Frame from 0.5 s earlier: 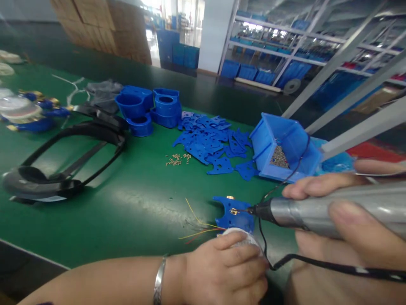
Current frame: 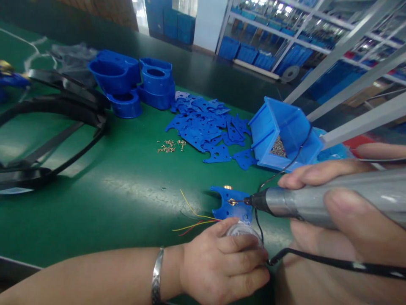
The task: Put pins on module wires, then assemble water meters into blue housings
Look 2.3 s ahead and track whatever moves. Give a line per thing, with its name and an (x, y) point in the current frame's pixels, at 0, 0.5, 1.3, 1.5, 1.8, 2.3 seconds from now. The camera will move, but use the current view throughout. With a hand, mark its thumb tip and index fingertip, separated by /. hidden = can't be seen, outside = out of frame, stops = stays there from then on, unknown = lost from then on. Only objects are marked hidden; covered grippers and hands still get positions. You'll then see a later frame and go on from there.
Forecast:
grey electric screwdriver: (330, 203) (314, 200) (291, 186) (291, 188) (290, 190) (278, 187)
right hand: (323, 184)/(367, 151) (327, 172)/(374, 159) (284, 162)/(300, 148) (284, 161)/(314, 145) (272, 166)/(309, 134) (270, 165)/(300, 149)

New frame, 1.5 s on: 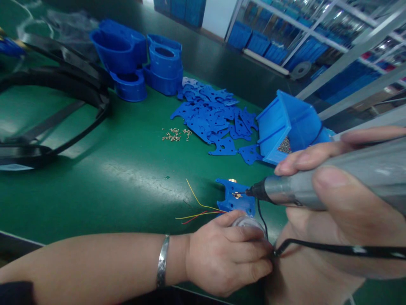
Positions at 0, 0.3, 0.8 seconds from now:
grey electric screwdriver: (327, 185) (324, 186) (310, 183)
right hand: (323, 155)/(366, 138) (306, 160)/(359, 126) (301, 159)/(346, 142)

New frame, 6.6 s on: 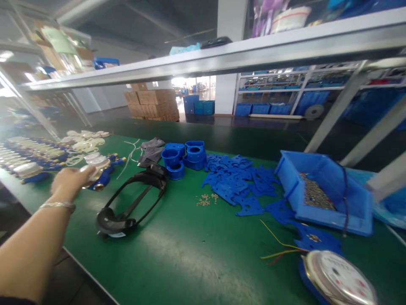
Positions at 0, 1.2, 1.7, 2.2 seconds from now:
water meter with white dial: (94, 172) outside outside outside
left hand: (99, 166)/(86, 177) outside/(279, 280) (241, 221)/(236, 215) (236, 214)/(232, 217)

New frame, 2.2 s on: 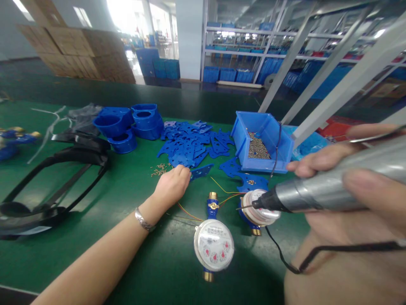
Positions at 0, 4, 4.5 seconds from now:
flat blue plastic plate: (200, 172) (213, 206) (213, 206)
left hand: (189, 174)/(187, 178) (199, 190)/(196, 199) (200, 195)/(195, 205)

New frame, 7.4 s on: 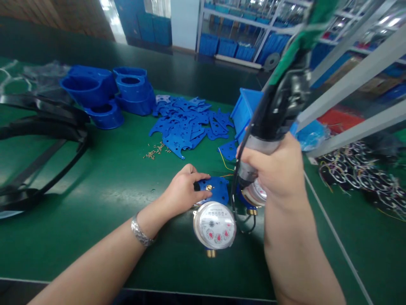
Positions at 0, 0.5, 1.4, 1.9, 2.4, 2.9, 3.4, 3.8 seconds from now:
grey electric screwdriver: hidden (240, 131) (330, 166) (327, 167) (321, 171) (318, 173) (285, 161) (265, 142)
water meter with white dial: (215, 225) (215, 225) (215, 225) (215, 225) (215, 225) (215, 225) (214, 212) (214, 212)
flat blue plastic plate: (214, 189) (213, 188) (215, 188) (215, 188) (214, 187) (215, 187) (205, 188) (205, 188)
left hand: (210, 192)/(210, 176) (209, 191)/(210, 176) (215, 192)/(215, 183) (212, 190)/(211, 191) (211, 188)/(211, 188) (216, 200)/(215, 187) (232, 245)/(242, 236) (232, 245)/(241, 235)

